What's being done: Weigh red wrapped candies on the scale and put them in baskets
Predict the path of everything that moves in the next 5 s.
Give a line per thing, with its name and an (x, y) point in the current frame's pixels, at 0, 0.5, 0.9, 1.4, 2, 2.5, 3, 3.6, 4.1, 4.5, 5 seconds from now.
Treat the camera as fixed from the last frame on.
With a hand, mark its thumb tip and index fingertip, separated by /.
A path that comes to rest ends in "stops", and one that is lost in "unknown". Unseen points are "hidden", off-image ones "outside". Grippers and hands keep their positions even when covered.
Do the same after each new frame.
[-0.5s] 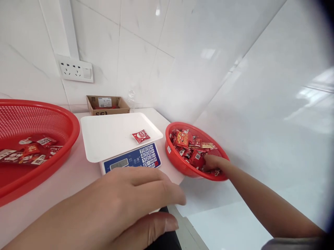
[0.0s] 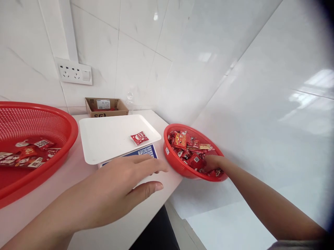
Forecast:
square red candy with gold flower pattern: hidden hidden hidden (168, 134) (91, 111) (88, 99) (107, 103) (112, 105) (114, 105) (109, 105) (116, 109)
red polka-dot candy: hidden hidden hidden (179, 138) (116, 117) (111, 110) (118, 113) (123, 116) (127, 117) (131, 116) (139, 125)
long dark red candy with white label: hidden hidden (223, 171) (191, 142) (133, 130) (118, 131) (118, 131) (117, 131) (124, 131) stops
small dark red candy with white lettering: hidden hidden hidden hidden (139, 103) (136, 115) (135, 125) (134, 121) stops
left hand: (156, 182)/(170, 178) (151, 170)/(157, 171) (144, 156)/(149, 150) (139, 128)/(137, 123) (108, 108)/(107, 112) (103, 104)/(101, 107) (109, 105)/(108, 105) (112, 109)/(112, 107) (118, 111)/(116, 108) (115, 107)/(108, 106) (115, 109)/(116, 110)
right hand: (202, 168)/(203, 166) (199, 173)/(198, 168) (206, 164)/(199, 152) (173, 126)/(175, 113) (133, 101)/(136, 99) (135, 113)/(132, 113) (140, 138)/(132, 128) (122, 143)/(111, 134) (136, 113)/(127, 118) (141, 116)/(137, 115) (143, 118)/(138, 121)

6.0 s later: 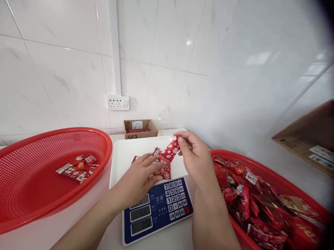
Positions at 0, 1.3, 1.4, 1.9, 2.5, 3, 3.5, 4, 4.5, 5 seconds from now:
red polka-dot candy: (171, 150) (138, 144) (146, 151) (153, 154) (154, 153) (154, 155) (155, 161) (156, 166) (156, 173) (155, 173)
left hand: (160, 175)/(167, 167) (143, 145)/(143, 142) (150, 153)/(150, 149) (145, 148)/(140, 161) (154, 154)/(151, 163) (154, 156)/(156, 163) (157, 165)/(156, 155) (154, 171)/(158, 162) (155, 177)/(156, 175) (153, 173)/(152, 173)
right hand: (179, 137)/(172, 135) (160, 152)/(153, 148) (159, 144)/(152, 143) (159, 145)/(161, 154) (161, 143)/(166, 155) (158, 157)/(158, 168) (160, 159)/(159, 159) (156, 169)/(159, 165) (157, 179)/(160, 174) (159, 177)/(160, 177)

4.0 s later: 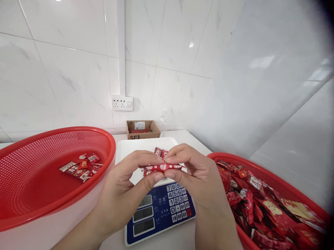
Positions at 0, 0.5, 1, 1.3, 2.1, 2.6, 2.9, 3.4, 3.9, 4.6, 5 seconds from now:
red polka-dot candy: (163, 167) (163, 174) (163, 174) (160, 168) (158, 162) (160, 158) (159, 162) (160, 170) (159, 168) (156, 154) (153, 153)
left hand: (160, 172)/(165, 163) (162, 178)/(163, 176) (161, 174)/(160, 174) (162, 171)/(163, 164) (148, 154)/(153, 152) (156, 161)/(152, 144) (160, 165)/(161, 160) (158, 171)/(164, 170) (155, 166)/(158, 166) (155, 157)/(153, 153) (149, 148)/(149, 148)
right hand: (163, 170)/(165, 166) (164, 180)/(168, 174) (166, 178)/(168, 178) (164, 168)/(165, 166) (163, 167)/(164, 165) (173, 157)/(167, 146) (169, 159)/(163, 159) (161, 172)/(161, 171) (161, 170)/(161, 167) (163, 155)/(162, 151) (164, 153)/(163, 144)

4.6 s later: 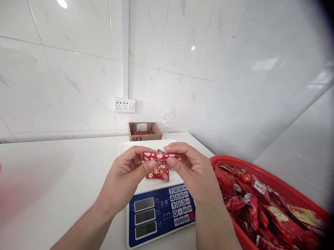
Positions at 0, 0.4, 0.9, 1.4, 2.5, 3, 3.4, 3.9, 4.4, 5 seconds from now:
red polka-dot candy: (159, 156) (156, 155) (161, 157) (169, 154) hidden hidden hidden (75, 162) (73, 163) outside
small bright red candy: hidden hidden hidden hidden hidden hidden (274, 190) (177, 164) (173, 168) (167, 172)
left hand: (158, 159)/(157, 155) (153, 150)/(153, 150) (152, 151)/(151, 146) (170, 185)/(172, 170) unknown
right hand: (166, 157)/(165, 153) (167, 155)/(166, 147) (168, 151)/(167, 152) (177, 147)/(174, 146) (269, 233)/(255, 224) (259, 215)/(255, 202) (279, 190)/(270, 190) (180, 162)/(178, 160) (147, 169)/(149, 156) outside/(170, 206)

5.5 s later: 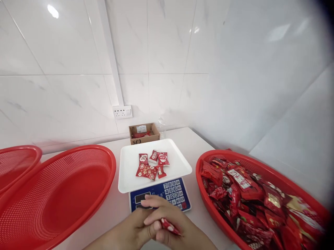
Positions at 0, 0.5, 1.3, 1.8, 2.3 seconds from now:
square red candy with gold flower pattern: (147, 172) (147, 172) (149, 169) (140, 163) hidden
red polka-dot candy: (170, 226) (259, 208) (246, 186) (203, 160) (198, 154)
left hand: (164, 223)/(176, 226) (127, 188)/(128, 166) (158, 174)/(151, 151) (146, 163)/(144, 158) unknown
right hand: (155, 239)/(145, 226) (279, 196)/(258, 200) (249, 182)/(226, 172) (199, 146)/(190, 148) (194, 142)/(186, 145)

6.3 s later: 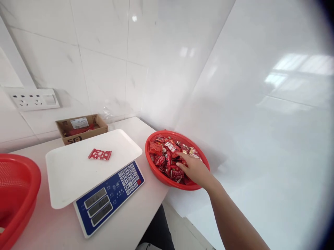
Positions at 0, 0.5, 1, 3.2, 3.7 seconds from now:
large red packet with white flower: hidden hidden (170, 153) (107, 186) (100, 194)
right hand: (179, 162)/(176, 154) (168, 163)/(171, 149) (175, 157)/(172, 146) (108, 179)/(108, 187) (108, 184)/(107, 188)

